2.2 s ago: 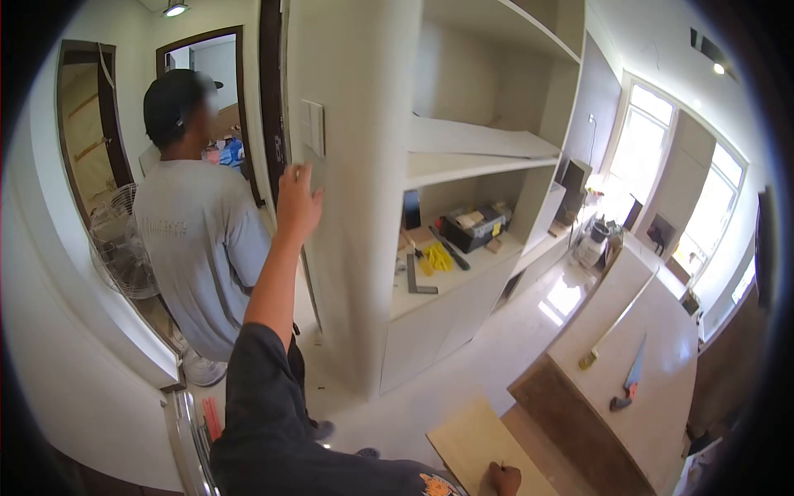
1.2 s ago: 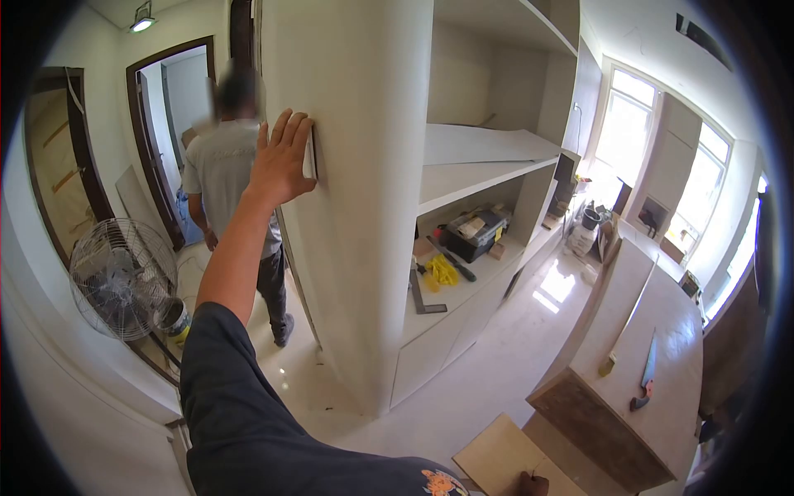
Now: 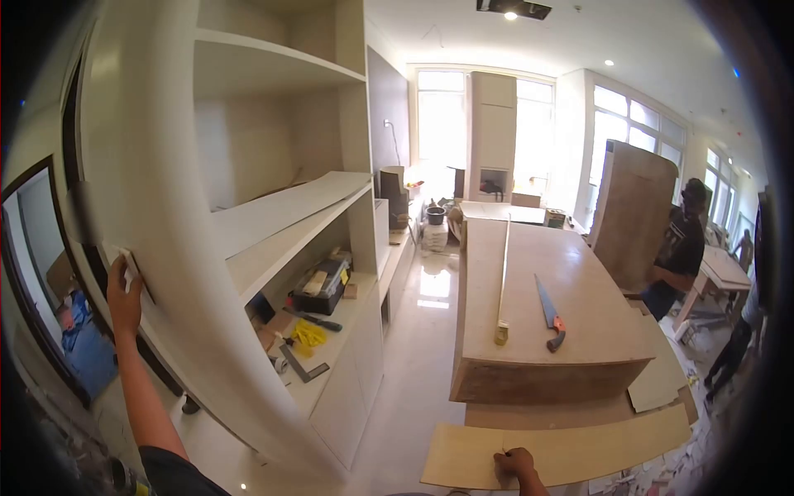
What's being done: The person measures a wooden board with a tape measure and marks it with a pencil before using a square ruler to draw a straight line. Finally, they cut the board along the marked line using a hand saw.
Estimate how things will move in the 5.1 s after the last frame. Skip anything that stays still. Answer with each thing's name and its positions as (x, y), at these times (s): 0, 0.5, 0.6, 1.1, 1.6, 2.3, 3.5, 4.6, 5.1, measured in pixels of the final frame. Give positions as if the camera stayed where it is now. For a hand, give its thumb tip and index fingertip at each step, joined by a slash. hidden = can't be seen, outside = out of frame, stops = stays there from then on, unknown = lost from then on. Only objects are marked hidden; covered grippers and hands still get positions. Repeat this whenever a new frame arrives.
left hand: (137, 274)/(121, 254) (138, 276)/(110, 259) (139, 277)/(112, 258) (133, 273)/(126, 250) (126, 273)/(115, 262) (164, 316)/(152, 306) (485, 471)/(481, 471) (485, 474)/(479, 477) (508, 466)/(505, 467)
right hand: (496, 458)/(507, 459) (495, 453)/(505, 457) (496, 454)/(505, 460) (497, 455)/(506, 459) (499, 450)/(506, 460) (497, 454)/(506, 462) (500, 454)/(506, 461) (503, 448)/(509, 456) (507, 443)/(497, 455)

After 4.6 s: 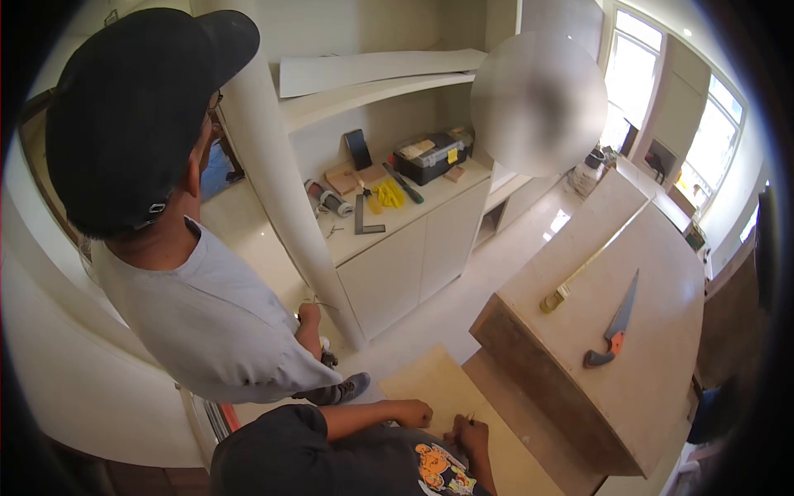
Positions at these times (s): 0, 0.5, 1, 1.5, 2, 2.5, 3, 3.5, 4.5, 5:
black pencil: (471, 420) (458, 427) (476, 453) (477, 448) (489, 463) (508, 453) (519, 444) (489, 435) stops
left hand: (427, 427)/(422, 424) (447, 438)/(447, 436) (462, 457)/(459, 457) (463, 459)/(465, 455) (476, 465)/(473, 467) (473, 454)/(458, 454) (464, 495)/(455, 487) (365, 154)/(367, 153) (309, 62)/(305, 69) (301, 74)/(301, 78)
right hand: (460, 418)/(457, 430) (470, 417)/(455, 420) (508, 440)/(492, 430) (520, 467)/(519, 465) (490, 464)/(487, 458) (507, 456)/(505, 449) (509, 447)/(503, 448) (477, 438)/(487, 434) stops

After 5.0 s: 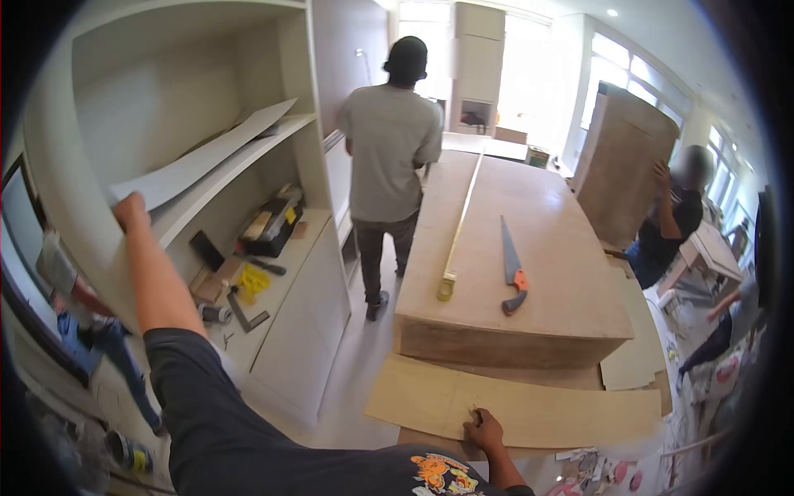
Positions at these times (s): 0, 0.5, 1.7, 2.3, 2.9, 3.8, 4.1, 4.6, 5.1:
black pencil: (476, 417) (479, 417) (513, 442) (599, 470) (616, 434) (566, 454) (573, 447) (563, 458) (538, 456)
long light plywood board: (521, 412) (521, 412) (521, 412) (521, 412) (521, 412) (518, 421) (514, 423) (512, 423) (494, 426)
white laminate strip: (211, 153) (206, 167) (539, 218) (654, 292) (672, 269) stops
left hand: (133, 198)/(133, 202) (160, 184)/(163, 181) (416, 198)/(425, 189) (633, 286)/(631, 278) (630, 290)/(623, 279) (370, 405)/(367, 401) (365, 418)/(366, 414) (353, 432)/(356, 428) (323, 420)/(324, 419)
right hand: (466, 425)/(479, 411) (468, 425)/(479, 411) (497, 441)/(503, 435) (583, 471)/(586, 469) (602, 434)/(603, 430) (556, 451)/(558, 455) (562, 448)/(564, 446) (549, 455)/(562, 450) (522, 459)/(535, 452)

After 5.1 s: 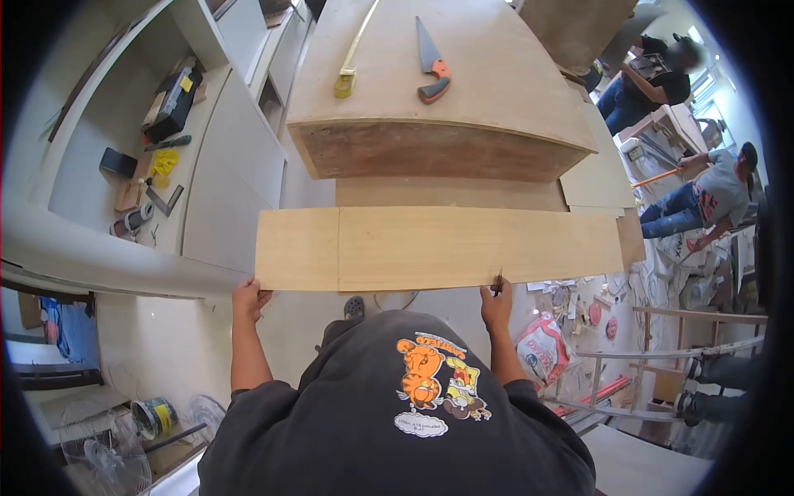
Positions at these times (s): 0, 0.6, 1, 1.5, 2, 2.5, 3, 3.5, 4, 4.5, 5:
black pencil: (499, 283) (472, 279) (429, 263) (387, 255) (194, 207) (160, 191) stops
long light plywood board: (447, 248) (470, 248) (494, 248) (490, 247) (413, 241) (408, 244) (425, 246) (480, 245) (489, 248) (456, 236) (431, 239)
hand saw with orange handle: (432, 61) (432, 61) (432, 61) (432, 61) (432, 61) (432, 61) (432, 61) (432, 59) (418, 42) (300, 215) (267, 340)
left hand: (256, 277)/(260, 275) (281, 258)/(276, 249) (429, 266)/(436, 267) (394, 262)/(400, 264) (207, 220)/(210, 219) (168, 191)/(167, 197) (223, 127)/(223, 119) (461, 106)/(451, 84) (434, 89)/(429, 66) (285, 346)/(280, 329) (276, 409)/(281, 404)
right hand: (483, 287)/(497, 278) (465, 283)/(465, 274) (431, 288)/(423, 289) (433, 292)/(430, 293) (426, 249)/(428, 245) (414, 255)/(421, 251) (408, 256)/(418, 251) (447, 267)/(455, 262) (496, 277)/(519, 283) (490, 262)/(517, 256) (383, 214)/(401, 191)

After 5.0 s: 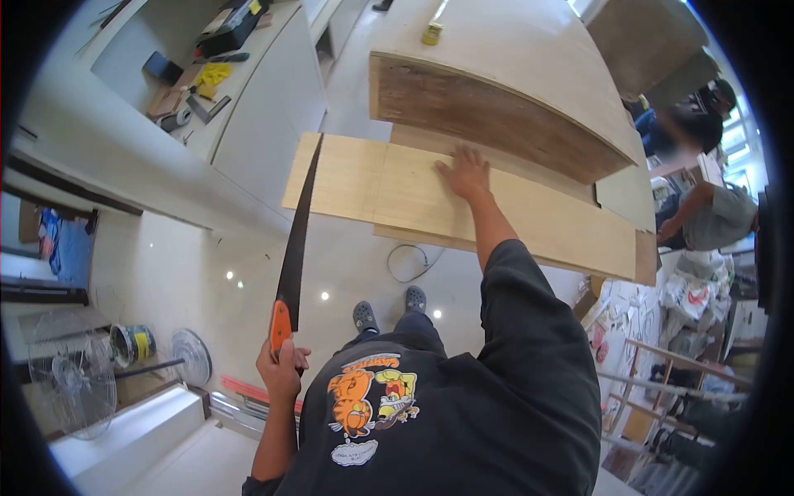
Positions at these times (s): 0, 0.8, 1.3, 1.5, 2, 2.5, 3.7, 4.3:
hand saw with orange handle: (293, 260) (358, 229) (368, 205) (371, 199) (373, 195) (335, 207) (360, 204) (374, 200)
large plywood cabinet box: (496, 81) (496, 81) (496, 81) (496, 81) (496, 81) (510, 60) stops
left hand: (286, 339)/(292, 334) (353, 290)/(341, 278) (367, 251)/(357, 231) (372, 243)/(360, 224) (376, 237)/(363, 215) (332, 266)/(322, 248) (356, 254)/(348, 234) (376, 240)/(365, 217)
right hand: (438, 163)/(457, 148) (428, 172)/(448, 158) (386, 152)/(394, 156) (386, 149)/(394, 154) (387, 148)/(395, 155) (497, 112)/(528, 136) (405, 148)/(415, 141) (387, 149)/(397, 156)

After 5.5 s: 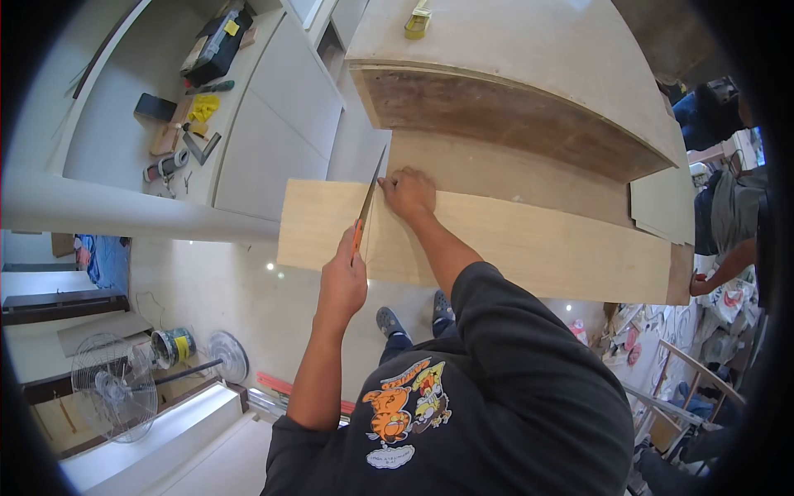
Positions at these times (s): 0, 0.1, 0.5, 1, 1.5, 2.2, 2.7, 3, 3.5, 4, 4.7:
hand saw with orange handle: (366, 208) (363, 226) (372, 195) (368, 229) (380, 169) stops
left hand: (355, 257)/(352, 226) (352, 277)/(349, 244) (360, 229)/(361, 203) (356, 283)/(352, 257) (370, 185)/(371, 171) (369, 203)/(370, 183) (371, 197)/(372, 179) (369, 197)/(370, 182) (370, 189)/(372, 177) (370, 206)/(369, 186) (370, 195)/(370, 179)
right hand: (383, 179)/(395, 186) (386, 177)/(395, 183) (396, 180)/(399, 180) (437, 191)/(448, 188) stops

